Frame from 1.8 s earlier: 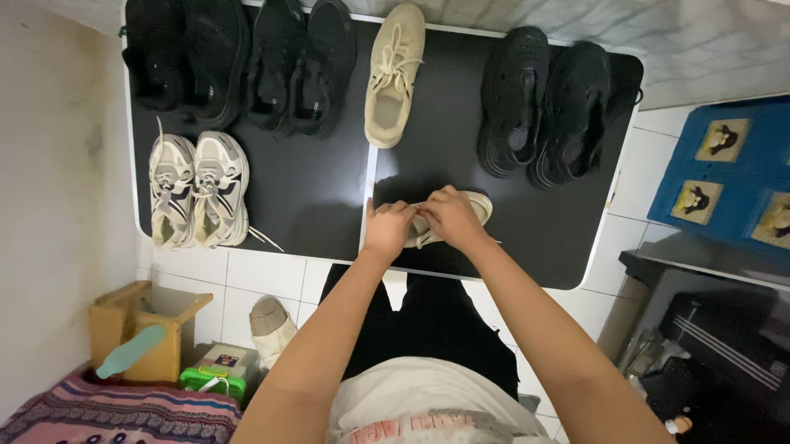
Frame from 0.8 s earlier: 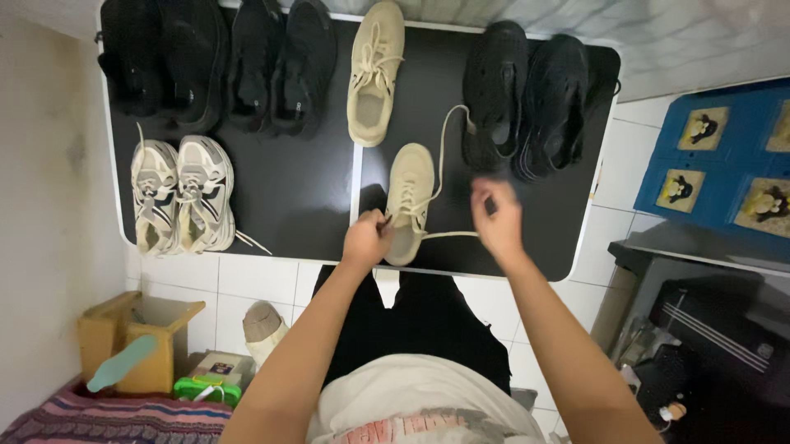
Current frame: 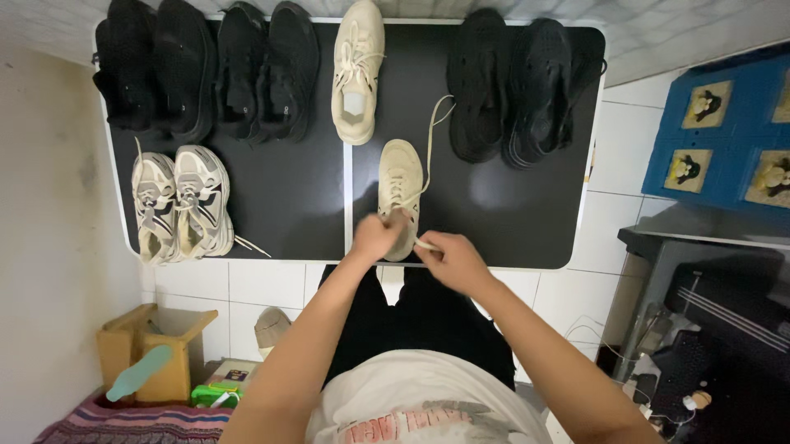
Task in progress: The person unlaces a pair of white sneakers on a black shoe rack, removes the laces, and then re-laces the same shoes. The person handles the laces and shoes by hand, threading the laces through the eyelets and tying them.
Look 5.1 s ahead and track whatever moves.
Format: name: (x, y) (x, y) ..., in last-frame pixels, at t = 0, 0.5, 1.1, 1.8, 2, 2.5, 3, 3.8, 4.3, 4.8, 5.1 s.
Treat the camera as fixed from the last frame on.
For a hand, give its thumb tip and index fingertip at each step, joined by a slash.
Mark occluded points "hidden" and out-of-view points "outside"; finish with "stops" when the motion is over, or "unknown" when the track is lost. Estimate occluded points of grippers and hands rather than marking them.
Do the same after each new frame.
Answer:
cream sneaker: (399, 197) (401, 198) (401, 196) (425, 195) (423, 195) (422, 201) (410, 197) (407, 184) stops
cream shoelace: (410, 210) (392, 206) (399, 207) (421, 196) (422, 196) (429, 201) (419, 200) (422, 197) (422, 191) (410, 189) (432, 185)
left hand: (407, 220)/(400, 234) (321, 191)/(325, 209) (414, 220)/(410, 229) (407, 221)/(407, 202) (411, 216)/(410, 206) (407, 222)/(403, 213) (393, 212)/(386, 208) (393, 203)/(386, 201) (395, 210)/(394, 202) stops
right hand: (416, 252)/(419, 250) (441, 220)/(436, 215) (411, 215)/(413, 211) (437, 201)/(430, 201) (434, 206)/(428, 206) (471, 201)/(470, 192) (458, 201)/(451, 194) (464, 215)/(457, 210) (446, 211)/(445, 203) (408, 215)/(415, 216) (469, 227)/(472, 231)

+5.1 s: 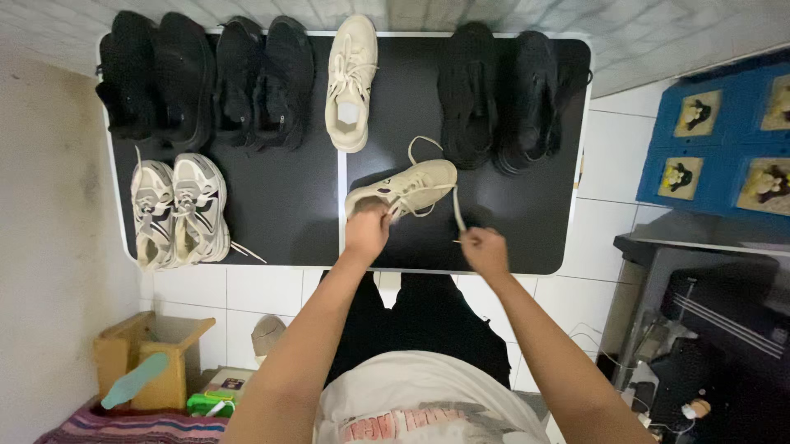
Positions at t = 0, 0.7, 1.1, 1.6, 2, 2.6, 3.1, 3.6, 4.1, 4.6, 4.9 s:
cream sneaker: (402, 192) (409, 201) (399, 202) stops
cream shoelace: (426, 194) (417, 196) (400, 198) (402, 202) (400, 207) (396, 211) (383, 214) (394, 210) (394, 212) (415, 216) (408, 215)
left hand: (389, 215)/(388, 213) (393, 216)/(390, 207) (387, 220)/(382, 217) (385, 223)/(380, 219) (386, 231)/(395, 213) (398, 228)/(394, 219) (319, 231)/(314, 233) (397, 231)/(383, 233) stops
right hand: (463, 234)/(466, 238) (399, 222)/(411, 207) (405, 216)/(407, 191) (416, 218)/(412, 192) (412, 222)/(416, 215) (403, 230)/(416, 203) (403, 223)/(411, 209) (406, 214)/(411, 208) (405, 213)/(406, 207) (499, 225)/(500, 233) (512, 248)/(541, 235)

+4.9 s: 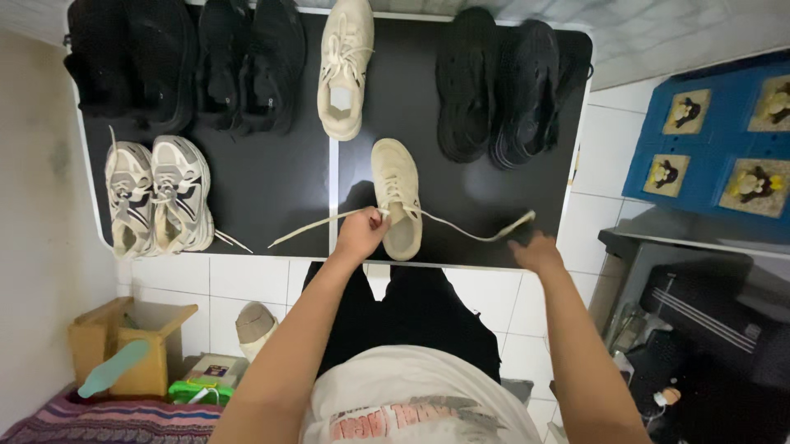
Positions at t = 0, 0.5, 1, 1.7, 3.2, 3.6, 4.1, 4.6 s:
cream sneaker: (397, 197) (399, 195) (403, 195) (399, 197) (424, 202) (430, 207) (419, 192) (394, 193)
left hand: (390, 223)/(378, 228) (390, 224)/(383, 198) (388, 229)/(385, 211) (413, 211)/(404, 218) (396, 223)/(386, 215) (411, 235)/(399, 235) (413, 219)/(406, 222) (379, 214)/(372, 207)
right hand: (510, 242)/(538, 230) (402, 216)/(403, 196) (413, 212)/(420, 205) (414, 227)/(423, 223) (442, 196)/(443, 196) (441, 192)/(433, 183) (436, 204)/(430, 195) (435, 216)/(430, 211)

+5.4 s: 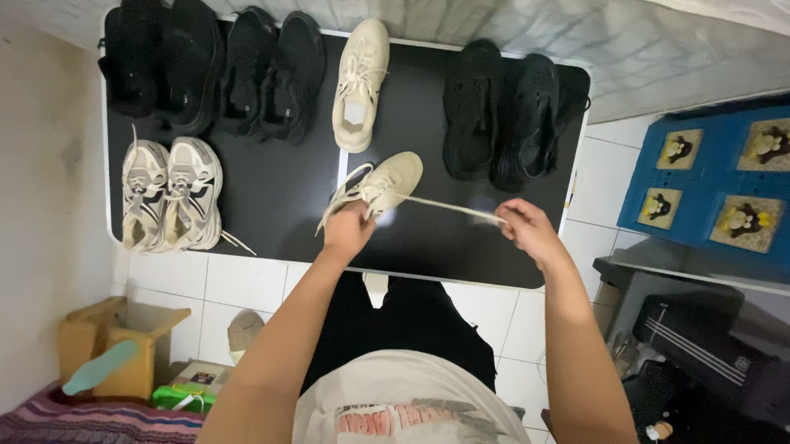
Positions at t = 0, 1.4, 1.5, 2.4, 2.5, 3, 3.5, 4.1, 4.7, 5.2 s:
cream sneaker: (381, 190) (371, 204) (374, 204) (372, 201) (371, 203) (374, 203) (373, 201) (374, 199) (383, 203) (390, 199)
cream shoelace: (401, 197) (399, 219) (405, 219) (423, 224) (423, 226) (377, 202) (382, 203) (376, 202) (380, 205) (386, 201)
left hand: (372, 220)/(364, 219) (353, 214)/(345, 219) (362, 211)/(354, 212) (355, 230)/(352, 212) (351, 230)/(350, 214) (349, 227)/(353, 217) (348, 225)/(357, 212) (349, 220)/(359, 211) (358, 222)/(365, 211) (382, 221)/(382, 198)
right hand: (502, 211)/(496, 215) (445, 224)/(440, 236) (468, 219)/(461, 230) (371, 215)/(362, 201) (368, 215)/(362, 205) (380, 197)/(376, 202) (392, 202)/(392, 209) (393, 192)/(388, 195) (414, 190)/(400, 198) (384, 211)/(386, 223)

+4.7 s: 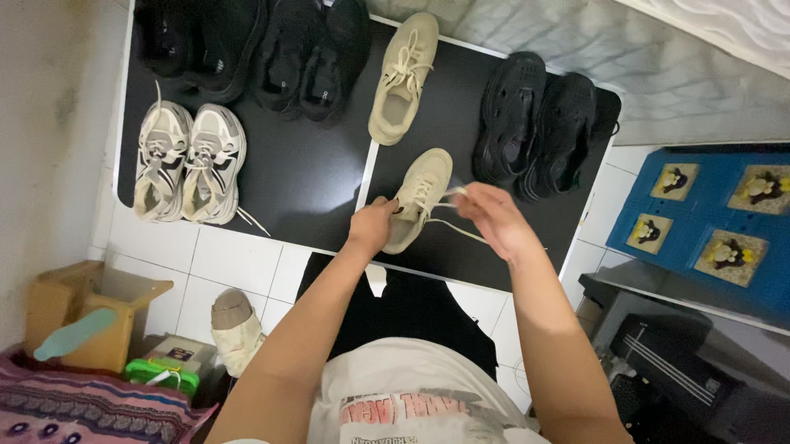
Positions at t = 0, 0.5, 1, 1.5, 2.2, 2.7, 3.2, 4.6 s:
cream sneaker: (415, 200) (425, 197) (424, 200) (422, 202) (422, 201) (422, 207) (419, 209) (420, 223)
cream shoelace: (431, 203) (450, 202) (447, 200) (413, 198) (419, 205) (416, 205) (413, 207) (398, 209)
left hand: (388, 215)/(396, 205) (415, 218)/(418, 195) (425, 226)/(421, 221) (290, 150)/(278, 143) (408, 212)/(398, 206) (420, 223)/(402, 225) (400, 224)/(390, 226) (406, 239)/(404, 214)
right hand: (469, 193)/(452, 199) (448, 212)/(445, 224) (517, 194)/(532, 176) (445, 212)/(440, 192) (489, 257)/(492, 269) (427, 225)/(439, 194) (439, 224)/(443, 204) (417, 225)/(414, 219)

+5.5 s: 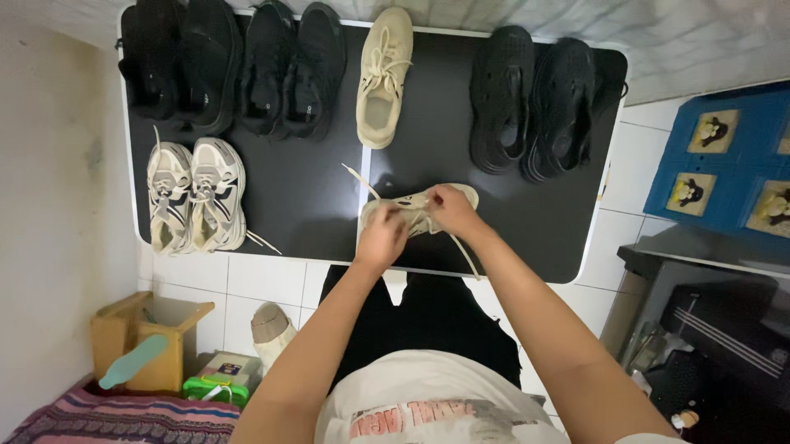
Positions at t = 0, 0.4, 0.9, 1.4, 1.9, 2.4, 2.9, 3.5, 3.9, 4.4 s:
cream sneaker: (420, 211) (426, 211) (430, 209) (430, 210) (427, 202) (429, 214) (439, 216) (438, 226) stops
cream shoelace: (420, 216) (426, 215) (432, 214) (434, 214) (445, 202) (446, 205) (452, 206) (457, 237) (440, 206) (405, 204)
left hand: (409, 229)/(403, 226) (408, 214)/(412, 209) (402, 213)/(407, 208) (401, 212)/(405, 209) (395, 214)/(397, 210) (398, 219)/(398, 214) (434, 198)/(434, 193) (460, 229)/(453, 226) (433, 217)/(427, 212) (274, 166)/(257, 165)
right hand: (428, 203)/(429, 198) (433, 207)/(431, 213) (441, 195)/(437, 210) (467, 189)/(459, 200) (455, 203)/(467, 196) (475, 202)/(506, 160) (475, 211)/(467, 214) (467, 185)/(457, 177) (453, 180)/(443, 198) (461, 215)/(460, 205)

